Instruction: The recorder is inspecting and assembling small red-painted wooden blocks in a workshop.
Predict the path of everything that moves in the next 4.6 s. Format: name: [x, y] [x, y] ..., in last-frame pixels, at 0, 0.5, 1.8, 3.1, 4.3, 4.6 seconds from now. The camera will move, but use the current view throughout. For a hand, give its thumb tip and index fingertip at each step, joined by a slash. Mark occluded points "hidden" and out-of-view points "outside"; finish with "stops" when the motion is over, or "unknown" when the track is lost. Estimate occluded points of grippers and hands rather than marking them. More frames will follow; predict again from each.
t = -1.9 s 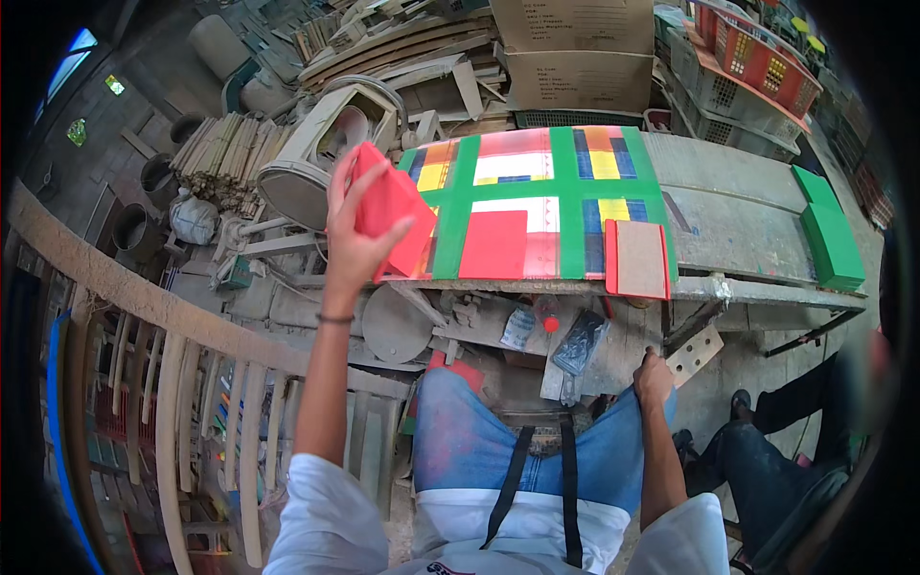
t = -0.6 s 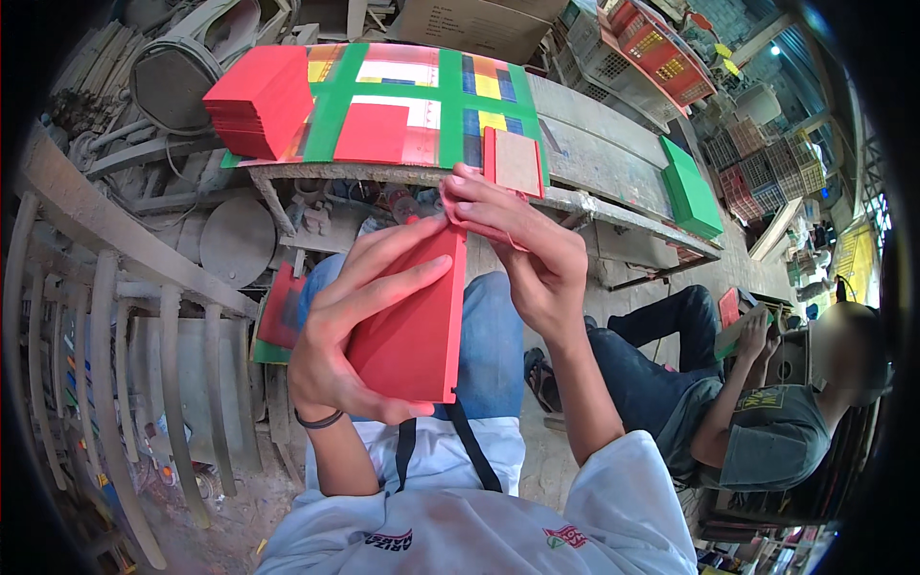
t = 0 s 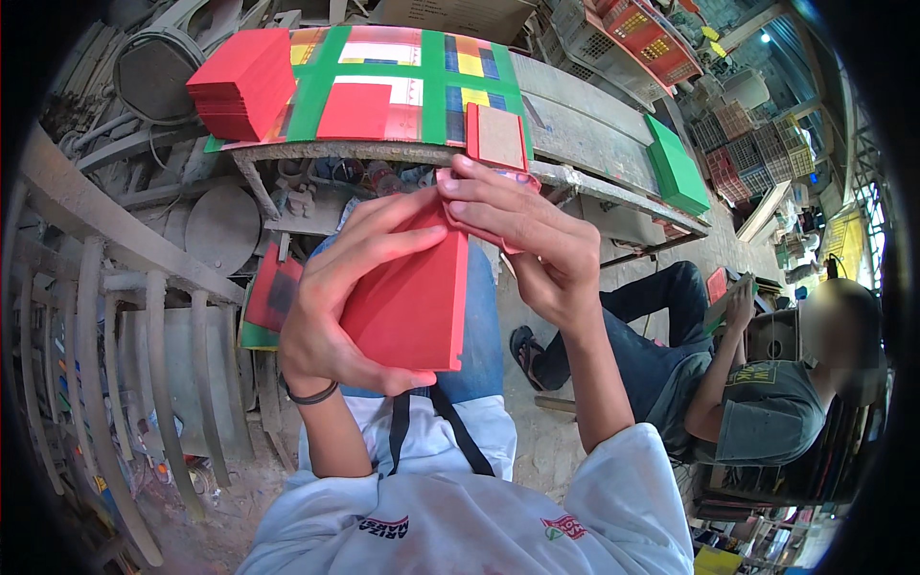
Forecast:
red painted wooden panel: [411, 292] [393, 292] [407, 288] [431, 279] [439, 278] [431, 263]
folded reddish sandpaper: [489, 206] [476, 263] [478, 186] [503, 192] [521, 168] [506, 176]
left hand: [431, 376]/[437, 231] [418, 366]/[417, 227] [429, 362]/[407, 256] [447, 345]/[424, 246] [454, 353]/[451, 230] [442, 342]/[458, 230]
right hand: [492, 237]/[454, 207] [465, 305]/[431, 282] [484, 223]/[455, 208] [512, 233]/[483, 219] [530, 187]/[504, 163] [513, 198]/[496, 163]

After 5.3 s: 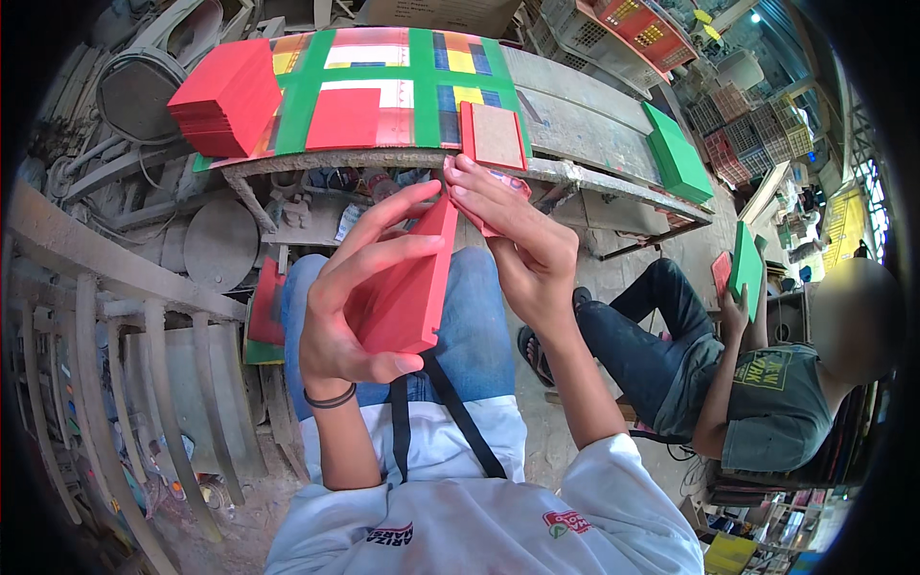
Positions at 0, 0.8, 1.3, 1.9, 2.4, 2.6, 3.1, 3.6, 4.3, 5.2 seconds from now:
red painted wooden panel: [407, 280] [402, 271] [403, 270] [403, 271] [406, 259] [344, 244] [180, 138] [212, 72] [199, 77] [204, 72]
folded reddish sandpaper: [493, 198] [483, 195] [482, 210] [475, 210] [487, 176] [492, 230] hidden hidden hidden hidden
left hand: [427, 374]/[437, 245] [425, 351]/[403, 217] [429, 342]/[408, 218] [430, 326]/[413, 219] [438, 325]/[428, 220] [382, 285]/[360, 202] [221, 87]/[183, 74] [249, 55]/[222, 38] [236, 59]/[212, 46] [205, 102]/[182, 87]
right hand: [483, 228]/[454, 191] [472, 231]/[440, 201] [474, 249]/[441, 218] [465, 249]/[434, 224] [486, 191]/[469, 168] [486, 239]/[471, 224] [500, 266]/[493, 260] [494, 261]/[487, 255] unknown

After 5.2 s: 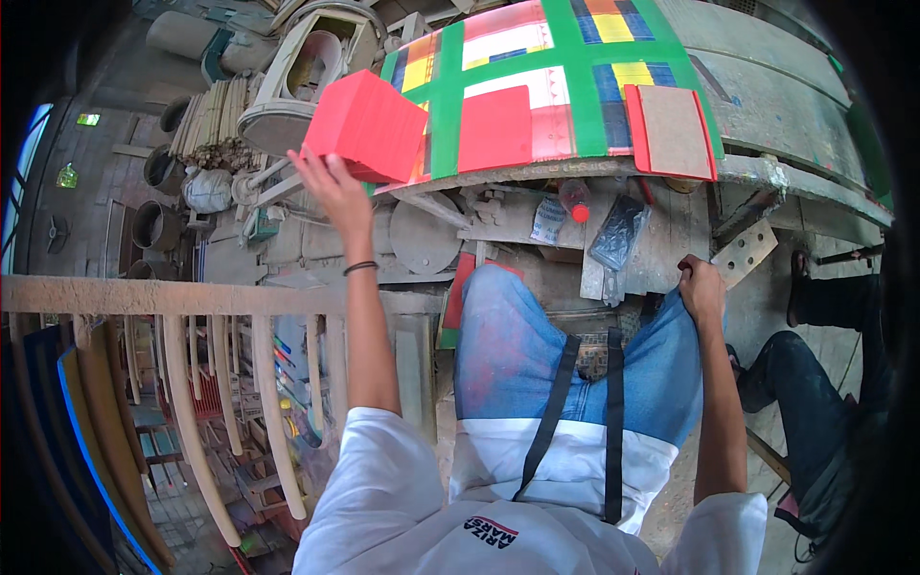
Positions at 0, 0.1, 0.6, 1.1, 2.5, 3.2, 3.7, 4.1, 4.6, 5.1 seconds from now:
left hand: [337, 150]/[311, 139] [357, 154]/[319, 145] [374, 155]/[327, 153] [382, 164]/[346, 162] [351, 166]/[318, 154] [347, 87]/[345, 84] [360, 62]/[348, 72] [390, 76]/[366, 76] [395, 96]/[385, 100] [462, 63]/[459, 54]

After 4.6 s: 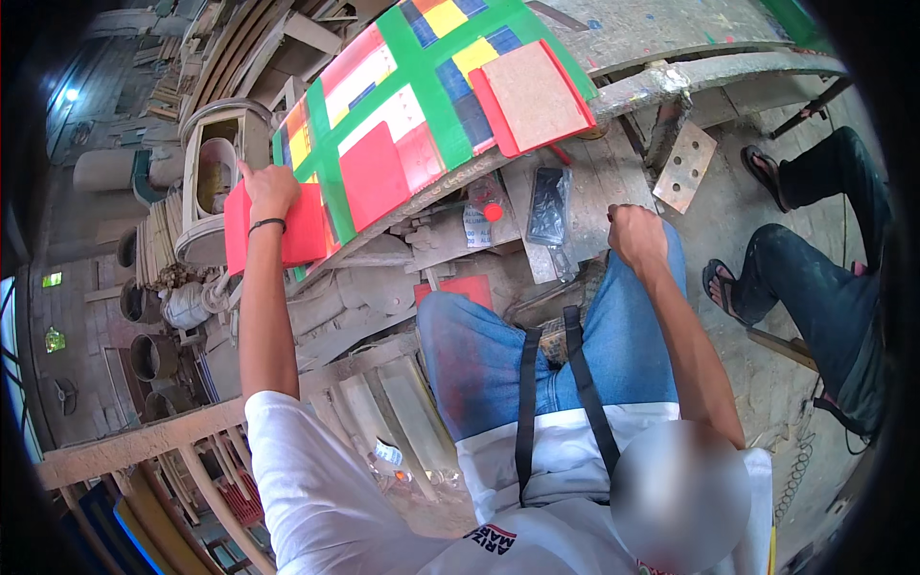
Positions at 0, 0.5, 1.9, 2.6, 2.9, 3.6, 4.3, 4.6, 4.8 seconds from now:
red panel with bare tan face: [532, 96] [532, 96] [475, 290] [478, 278] [477, 278] [482, 266] stops
left hand: [286, 180]/[281, 186] [315, 133]/[312, 124] [380, 283]/[400, 256] [428, 265]/[438, 272] [427, 267]/[438, 274] [442, 264]/[449, 273] [446, 266]/[444, 254] [448, 264]/[456, 268] [449, 265]/[456, 270]

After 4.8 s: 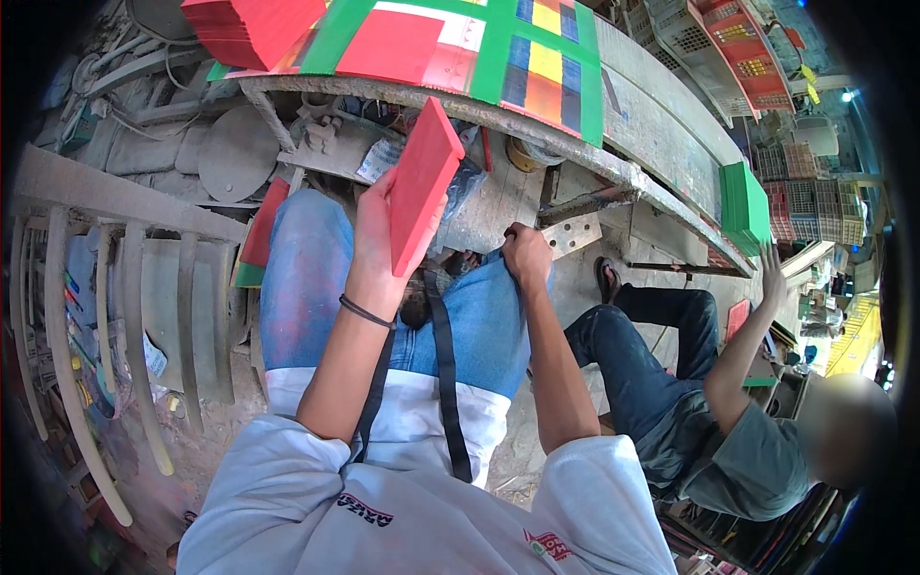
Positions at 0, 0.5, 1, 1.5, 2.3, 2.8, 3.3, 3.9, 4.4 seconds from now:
red panel with bare tan face: [425, 184] [426, 183] [371, 175] [352, 190] [355, 206] [360, 225] [360, 255] [318, 295] [414, 282]
folded reddish sandpaper: hidden hidden hidden hidden hidden hidden hidden [450, 231] [549, 198]
left hand: [403, 165]/[415, 172] [396, 168]/[419, 152] [386, 166]/[401, 182] [400, 156]/[426, 163] [391, 151]/[446, 155] [400, 153]/[418, 183] [382, 129]/[383, 190] [265, 195]/[303, 232] [372, 138]/[461, 157]

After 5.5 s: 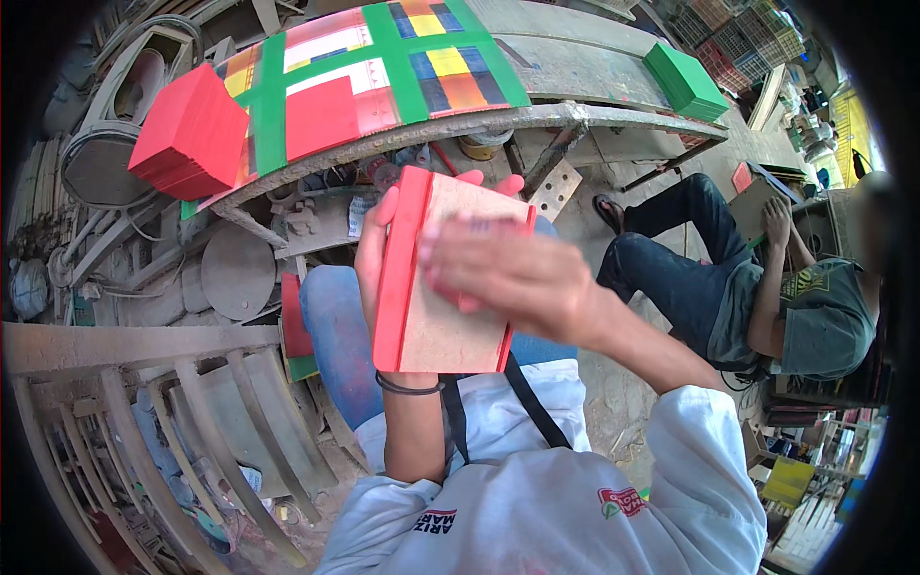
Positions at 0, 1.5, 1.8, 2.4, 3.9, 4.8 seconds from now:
folded reddish sandpaper: [477, 252] [482, 180] [470, 221] [471, 217] [461, 215] [445, 260]
left hand: [389, 193]/[484, 172] [381, 205]/[437, 188] [393, 199]/[463, 184] [386, 191]/[471, 170] [390, 203]/[478, 183] [382, 194]/[458, 180]
right hand: [471, 296]/[445, 273] [477, 216]/[451, 194] [463, 265]/[435, 244] [463, 255]/[437, 230] [459, 259]/[433, 230] [454, 297]/[428, 276]

